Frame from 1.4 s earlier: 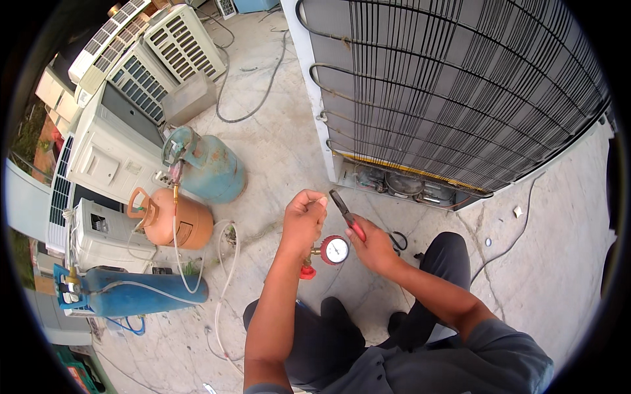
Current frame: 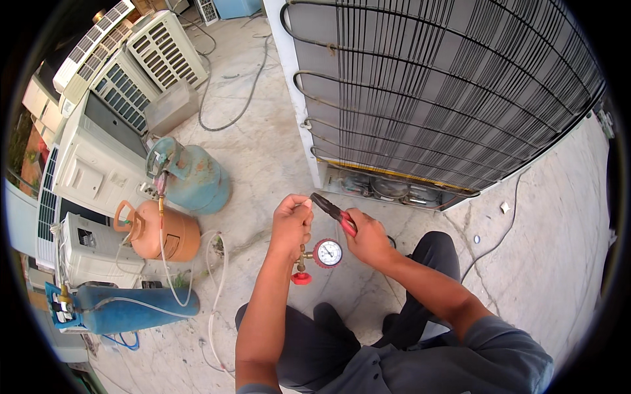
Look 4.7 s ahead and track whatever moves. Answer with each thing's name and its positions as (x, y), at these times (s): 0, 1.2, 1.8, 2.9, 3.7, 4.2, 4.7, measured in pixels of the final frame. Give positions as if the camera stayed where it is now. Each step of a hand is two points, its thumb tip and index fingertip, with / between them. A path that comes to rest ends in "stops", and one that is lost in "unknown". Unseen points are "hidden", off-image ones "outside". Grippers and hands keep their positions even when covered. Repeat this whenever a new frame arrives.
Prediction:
red pressure gauge with brass valve and copper tube: (318, 255) (331, 264) (335, 238) (343, 216) stops
red-handled pliers: (334, 212) (364, 252) hidden (354, 264) stops
left hand: (310, 201)/(309, 204) (307, 212)/(313, 215) (341, 196)/(340, 198) (363, 190)/(364, 190) stops
right hand: (344, 229)/(349, 219) (357, 256)/(365, 247) (345, 229)/(337, 235) (350, 216)/(344, 215) stops

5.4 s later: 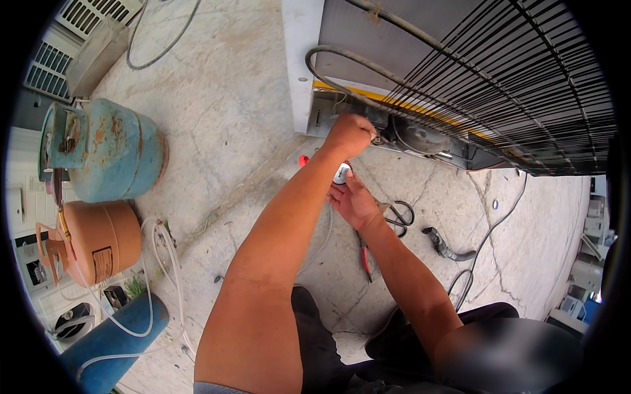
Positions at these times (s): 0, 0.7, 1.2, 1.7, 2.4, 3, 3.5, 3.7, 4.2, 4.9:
red pressure gauge with brass valve and copper tube: (340, 173) (333, 165) (326, 165) (329, 166) (333, 164) (345, 171) (353, 174) (349, 173) (365, 176) (364, 175)
right hand: (349, 172)/(337, 165) (340, 167)/(327, 163) (337, 168)/(324, 166) (339, 168)/(326, 165) (337, 165)/(324, 160) (359, 175)/(351, 177) (370, 175)/(361, 179) (368, 176)/(357, 178) (379, 175)/(372, 177) (384, 181)/(377, 180)

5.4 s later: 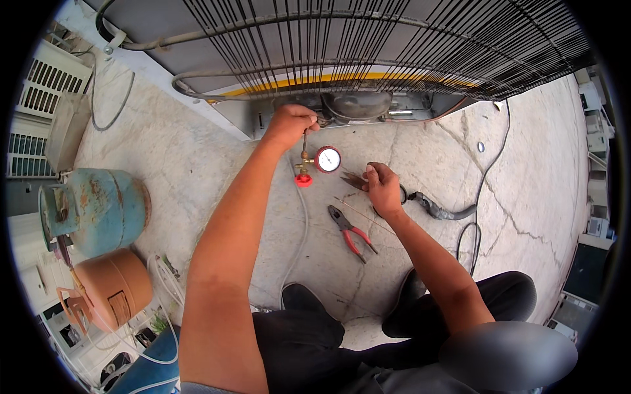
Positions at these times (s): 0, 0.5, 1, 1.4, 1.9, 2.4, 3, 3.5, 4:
left hand: (314, 118)/(316, 119) (313, 113)/(316, 117) (306, 112)/(311, 119) (302, 110)/(307, 118) (295, 119)/(297, 129) (271, 146)/(272, 155) (214, 252)/(219, 254) (208, 384)/(207, 375) outside
right hand: (368, 168)/(366, 167) (324, 175)/(345, 149) (350, 184)/(363, 162) (352, 183)/(362, 168) (413, 161)/(418, 167) (409, 174)/(417, 169) (394, 238)/(398, 228) (386, 204)/(387, 205) (331, 316)/(311, 311)

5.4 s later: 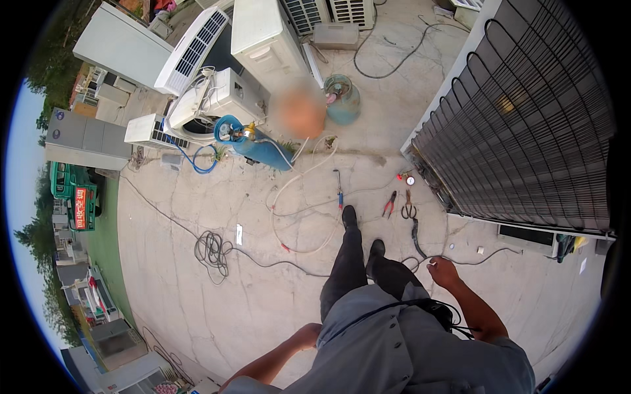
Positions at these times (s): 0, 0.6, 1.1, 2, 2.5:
left hand: (328, 333)/(327, 337) (319, 305)/(321, 305) (318, 264)/(321, 259) (279, 276)/(278, 270) (230, 201)/(238, 199)
right hand: (428, 267)/(432, 263) (421, 264)/(424, 265) (419, 248)/(422, 251) (395, 211)/(401, 210) (280, 180)/(290, 183)

